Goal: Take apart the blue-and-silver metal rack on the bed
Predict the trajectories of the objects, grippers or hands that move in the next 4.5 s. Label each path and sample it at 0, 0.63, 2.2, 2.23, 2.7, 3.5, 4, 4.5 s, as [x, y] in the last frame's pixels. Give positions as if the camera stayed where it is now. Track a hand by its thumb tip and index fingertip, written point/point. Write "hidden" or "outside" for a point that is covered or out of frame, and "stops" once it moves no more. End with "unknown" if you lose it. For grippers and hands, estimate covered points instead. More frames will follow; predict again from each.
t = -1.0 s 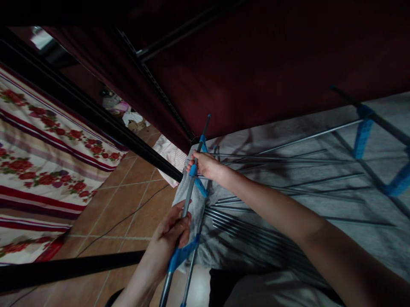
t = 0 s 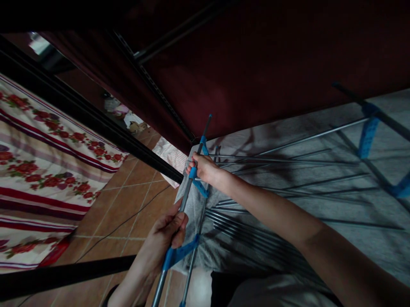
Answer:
rack side frame with blue brackets: [192, 209] [191, 209] [195, 206] [195, 208] [195, 211] [195, 200] [196, 198] [190, 196]
silver metal rod: [291, 193] [291, 193] [291, 193] [291, 193] [287, 198] [283, 195] [289, 197] [289, 197]
left hand: [186, 215]/[187, 209] [187, 214]/[186, 204] [198, 204]/[196, 194] [198, 206]/[195, 194] [201, 195]/[193, 179] [198, 162]/[194, 160] [202, 160]/[197, 158] [202, 162]/[197, 157]
right hand: [192, 153]/[193, 158] [193, 153]/[194, 158] [199, 152]/[202, 153] [204, 152]/[206, 152] [298, 184]/[299, 179] [356, 169]/[373, 162] [275, 194]/[272, 183] [260, 186]/[261, 173]

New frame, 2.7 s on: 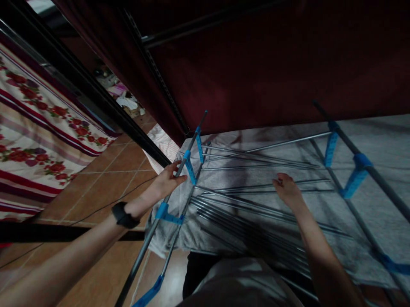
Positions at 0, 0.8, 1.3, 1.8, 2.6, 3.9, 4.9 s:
rack side frame with blue brackets: [181, 192] [183, 183] [183, 182] [179, 180] [178, 180] [181, 178] [191, 179]
silver metal rod: [263, 191] [261, 191] [265, 190] [265, 190] [265, 190] [273, 199] [275, 195]
silver metal rod: [256, 168] [256, 168] [256, 168] [256, 168] [258, 168] [264, 183] [267, 189]
left hand: [189, 177]/[183, 164] [191, 150]/[187, 147] [194, 149]/[190, 147] [194, 150]/[190, 146] [194, 149]/[190, 144] [192, 148]/[189, 144] [199, 148]/[196, 145]
right hand: [273, 181]/[275, 177] [318, 173]/[331, 169] [254, 188]/[253, 179] [242, 181]/[245, 170] [253, 170]/[249, 168] [192, 211]/[191, 202] [208, 216]/[206, 215]

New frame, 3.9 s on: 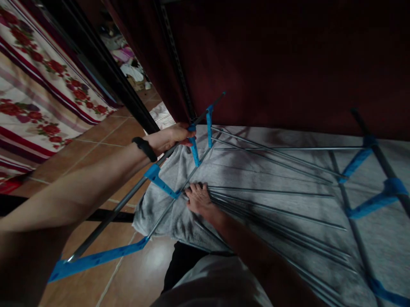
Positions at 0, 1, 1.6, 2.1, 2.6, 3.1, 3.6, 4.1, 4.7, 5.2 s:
rack side frame with blue brackets: [181, 168] [191, 171] [191, 172] [194, 159] [198, 144] stops
rack side frame with blue brackets: [384, 230] [384, 230] [384, 230] [384, 230] [384, 230] [384, 230] [384, 230] outside outside outside
silver metal rod: [279, 153] [279, 153] [279, 153] [279, 153] [279, 153] [273, 133] [274, 131] [274, 131] [269, 124] [269, 110]
silver metal rod: [272, 161] [272, 161] [272, 161] [272, 142] [272, 145] [268, 146] [261, 146] stops
right hand: [187, 202]/[186, 193] [202, 211]/[200, 209] [256, 164]/[256, 161] [295, 147]/[298, 148] [298, 143]/[300, 146] [297, 146]/[300, 148] [348, 183]/[349, 182] [387, 188]/[377, 197] [367, 187]/[361, 198] [392, 185]/[388, 193]

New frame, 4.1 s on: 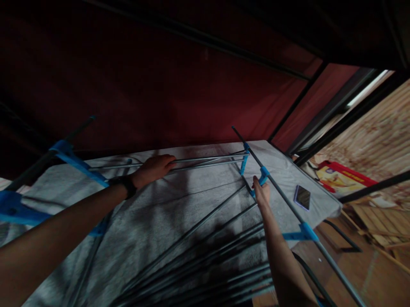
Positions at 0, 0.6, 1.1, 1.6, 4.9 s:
rack side frame with blue brackets: [275, 209] [273, 213] [278, 202] [275, 213] [285, 220]
silver metal rod: [173, 161] [166, 156] [157, 143] [157, 151] hidden
left hand: [176, 164]/[176, 165] [166, 160]/[167, 162] [156, 148]/[155, 150] [163, 154]/[161, 155] unknown
right hand: [255, 177]/[254, 184] [248, 181]/[249, 189] [257, 174]/[257, 179] [250, 181]/[250, 189] [254, 162]/[250, 155]

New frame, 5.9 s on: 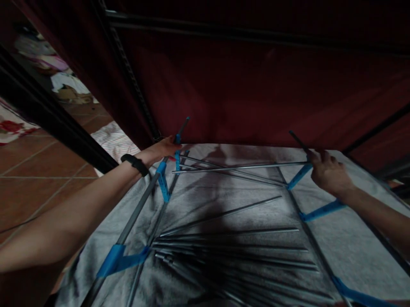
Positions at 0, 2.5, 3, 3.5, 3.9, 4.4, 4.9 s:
rack side frame with blue brackets: [151, 211] hidden hidden [156, 192] [149, 207] [154, 207] [157, 202]
rack side frame with blue brackets: [340, 239] [343, 227] [354, 236] [322, 204] stops
silver metal rod: [242, 167] [242, 167] [242, 167] [249, 148] [259, 150] stops
right hand: [315, 167]/[307, 152] [304, 165]/[298, 160] [297, 158]/[293, 153] [223, 154]/[219, 144] [211, 149]/[206, 148] [211, 151]/[206, 149] [206, 149]/[205, 148]

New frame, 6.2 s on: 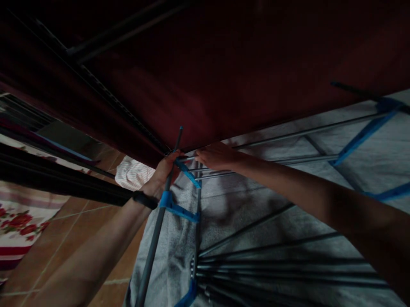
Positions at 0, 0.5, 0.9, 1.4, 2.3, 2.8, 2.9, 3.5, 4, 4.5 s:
rack side frame with blue brackets: [176, 232] [182, 248] [239, 174] stops
rack side frame with blue brackets: [391, 192] [391, 192] [391, 192] outside outside outside outside outside outside outside
silver metal rod: [263, 162] [263, 162] [263, 162] [263, 162] [263, 162] [263, 162] [263, 162] [258, 157] [259, 155] [259, 154]
silver metal rod: [266, 168] [266, 168] [266, 168] [250, 168] [246, 172] [245, 171] [245, 171] [242, 172] stops
left hand: [182, 152]/[183, 154] [187, 155]/[182, 137] [272, 178]/[280, 167] [283, 160]/[286, 160] [299, 159]/[298, 157] [335, 152]/[332, 151] [334, 151]/[330, 153] [346, 140]/[343, 143] [342, 140]/[341, 143] [340, 138]/[340, 140]
right hand: [195, 160]/[198, 159] [312, 201]/[300, 191] [361, 178]/[368, 162] [346, 151]/[343, 142] [338, 150]/[339, 146] [336, 152]/[335, 144] [336, 152]/[335, 144] [332, 150]/[333, 138] [340, 142]/[339, 132] [341, 140]/[339, 126]

